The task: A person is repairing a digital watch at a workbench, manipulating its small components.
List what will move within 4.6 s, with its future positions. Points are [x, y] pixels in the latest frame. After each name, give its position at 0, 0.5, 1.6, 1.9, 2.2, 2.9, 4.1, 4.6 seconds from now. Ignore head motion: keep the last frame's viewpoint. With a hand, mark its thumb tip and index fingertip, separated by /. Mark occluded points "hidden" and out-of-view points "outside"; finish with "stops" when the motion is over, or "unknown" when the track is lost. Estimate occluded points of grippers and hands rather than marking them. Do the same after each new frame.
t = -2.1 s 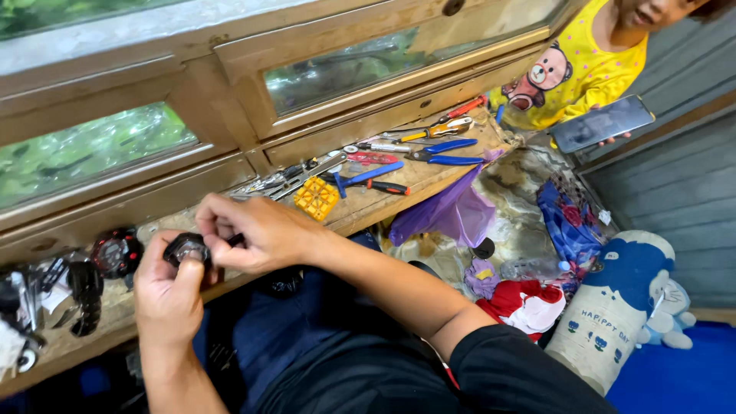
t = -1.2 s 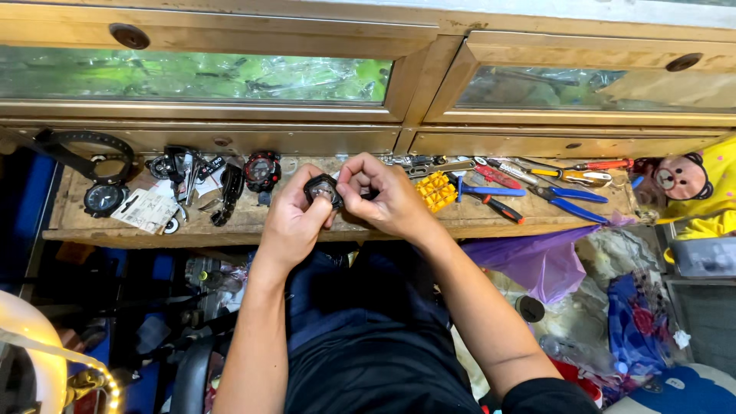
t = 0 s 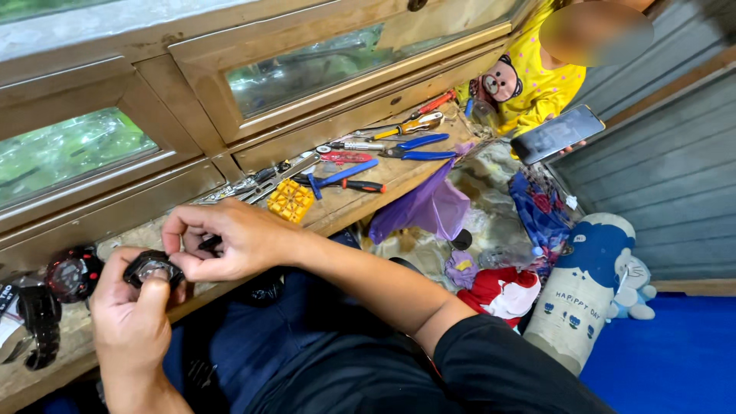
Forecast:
small black-handled tool: [210, 243] [212, 258] [211, 248] [212, 247] [211, 245] stops
left hand: [163, 270]/[162, 275] [172, 275]/[175, 274] [163, 268]/[163, 270] [161, 268]/[160, 271] [161, 270]/[160, 269] [149, 263]/[153, 269] [159, 251]/[152, 247] [155, 252]/[151, 245]
right hand: [182, 264]/[175, 252] [196, 271]/[192, 254] [189, 259]/[178, 246] [190, 257]/[180, 244] [191, 254]/[182, 243] [188, 248]/[183, 235] stops

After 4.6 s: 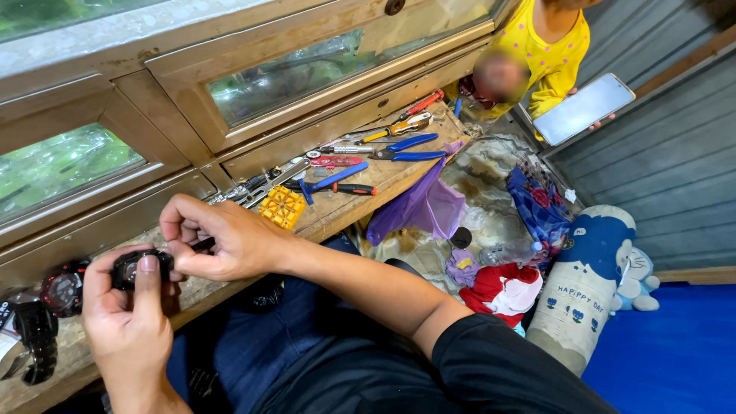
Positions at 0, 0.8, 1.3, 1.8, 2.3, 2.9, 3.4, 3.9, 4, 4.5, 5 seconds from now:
black watch case: [141, 268] [147, 270] [122, 267] [123, 281] [126, 281] [127, 281] [129, 280] [129, 278] [130, 279] [128, 278] [134, 275]
left hand: [147, 258]/[143, 251] [149, 267]/[156, 253] [124, 271]/[126, 241] [122, 285]/[128, 257] [131, 288]/[134, 258] [128, 289]/[134, 259] [130, 285]/[137, 253] [133, 284]/[138, 255] [133, 285]/[139, 256] [130, 283]/[137, 253] [136, 273]/[139, 253]
right hand: [178, 251]/[174, 239] [177, 250]/[174, 238] [166, 240]/[157, 233] [160, 250]/[152, 244] [158, 252]/[150, 246] [157, 251]/[149, 247] [159, 253]/[150, 247] [159, 252]/[150, 246] [159, 252]/[150, 246] [160, 252]/[153, 247] [159, 254]/[152, 238]

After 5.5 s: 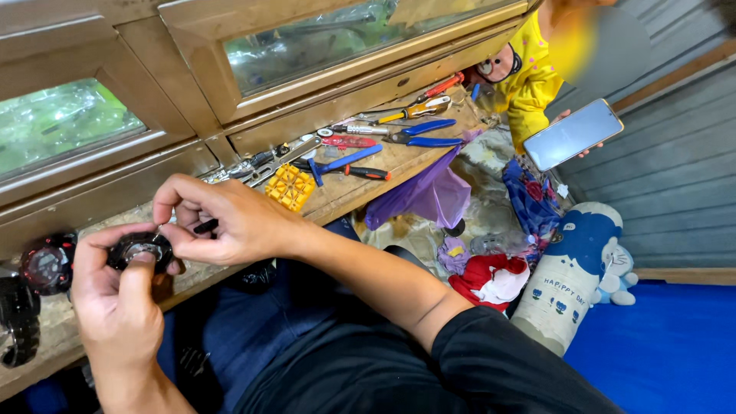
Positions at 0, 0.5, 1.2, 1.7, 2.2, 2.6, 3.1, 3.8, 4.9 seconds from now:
black watch case: [140, 251] [140, 251] [141, 251] [141, 252] [134, 253] [128, 246] [122, 254] stops
left hand: [145, 248]/[141, 234] [145, 250]/[146, 231] [146, 248]/[147, 230] [146, 249]/[145, 231] [140, 250]/[130, 236] [132, 249]/[132, 223] [129, 261]/[127, 231] [120, 259]/[122, 228] [123, 260]/[122, 230]
right hand: [171, 236]/[163, 220] [169, 239]/[161, 223] [168, 242]/[158, 225] [164, 242]/[162, 230] [156, 244]/[154, 232] [158, 233]/[148, 224] [151, 235]/[142, 231] [148, 236]/[139, 234] [149, 231]/[142, 229]

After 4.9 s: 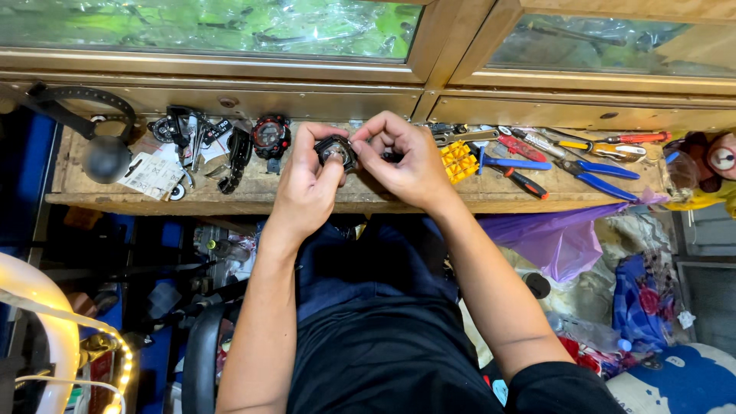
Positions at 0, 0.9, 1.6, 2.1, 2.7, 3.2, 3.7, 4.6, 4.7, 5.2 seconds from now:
small black-handled tool: [392, 156] [386, 159] [387, 159] [380, 166] [388, 163] [387, 164] [390, 160] stops

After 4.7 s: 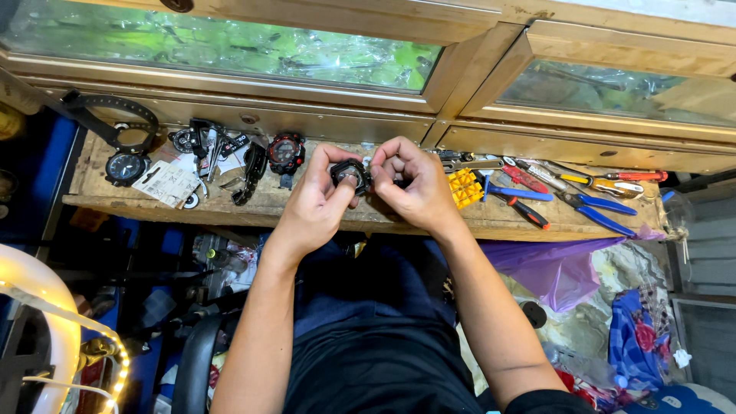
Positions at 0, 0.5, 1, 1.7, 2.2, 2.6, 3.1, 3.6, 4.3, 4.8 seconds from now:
black watch case: [350, 175] [346, 172] [349, 174] [347, 170] [330, 163] [319, 157] [323, 158] [331, 159] stops
small black-handled tool: [403, 183] [405, 182] [405, 177] [401, 180] [419, 179] [384, 190] hidden hidden hidden [373, 178]
white plastic spacer ring: hidden hidden hidden hidden [367, 170] [364, 171] [351, 161] [352, 151] [345, 153] [335, 158]
left hand: [351, 178]/[359, 156] [347, 173]/[356, 154] [345, 175]/[353, 158] [347, 172]/[352, 152] [326, 157]/[334, 137] [306, 157]/[316, 127] [305, 164]/[312, 120] [337, 174]/[331, 123] [327, 168]/[317, 125] [337, 172]/[316, 118]
right hand: [374, 172]/[373, 167] [369, 170]/[368, 168] [366, 171]/[365, 171] [369, 169]/[368, 163] [399, 155]/[394, 147] [362, 185]/[366, 170] [365, 154]/[352, 142] [365, 148]/[356, 134] [355, 151]/[352, 139] [348, 161]/[348, 134]

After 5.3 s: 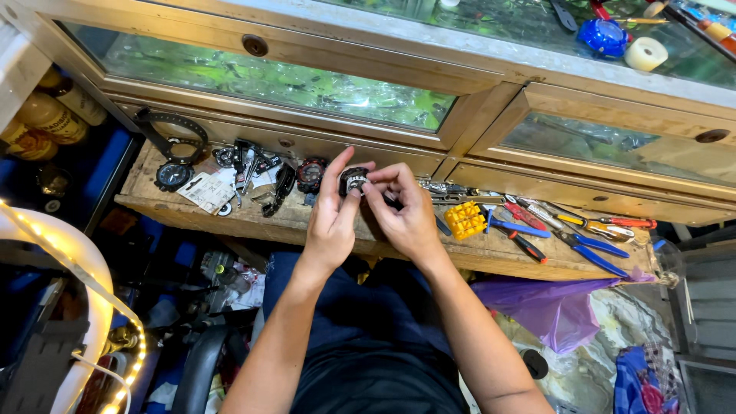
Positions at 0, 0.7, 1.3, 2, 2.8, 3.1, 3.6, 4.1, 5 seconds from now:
small black-handled tool: [393, 201] [398, 197] [402, 198] [401, 199] [402, 198] [403, 197] [408, 196] [409, 197] [427, 205]
left hand: [353, 192]/[349, 149] [350, 183]/[360, 157] [353, 183]/[366, 164] [357, 191]/[363, 157] [355, 188]/[367, 163] [363, 195]/[369, 166] [364, 188]/[372, 163] [369, 191]/[373, 163] [343, 180]/[354, 160]
right hand: [367, 187]/[369, 177] [369, 181]/[377, 168] [372, 183]/[376, 170] [368, 192]/[373, 168] [373, 187]/[375, 168] [378, 187]/[379, 171] [382, 185]/[384, 168] [379, 187]/[383, 171] [409, 178]/[405, 168]

